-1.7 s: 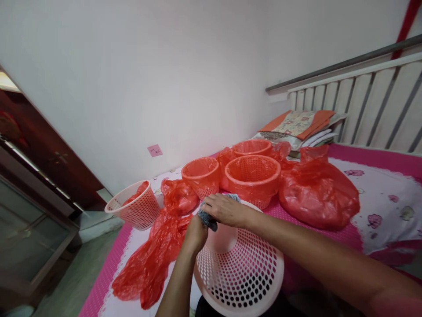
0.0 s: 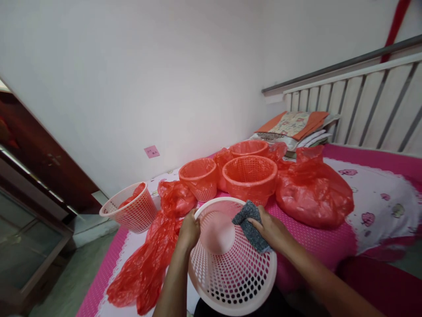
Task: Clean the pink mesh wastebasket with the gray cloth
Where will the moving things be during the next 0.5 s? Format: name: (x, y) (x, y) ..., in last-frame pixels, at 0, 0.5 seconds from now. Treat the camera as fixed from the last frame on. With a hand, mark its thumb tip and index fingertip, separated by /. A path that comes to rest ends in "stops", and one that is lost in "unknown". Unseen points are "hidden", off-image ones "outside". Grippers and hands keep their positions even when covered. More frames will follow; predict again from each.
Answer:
gray cloth: (252, 225) (259, 242)
right hand: (250, 218)/(252, 216) (258, 231)/(260, 228)

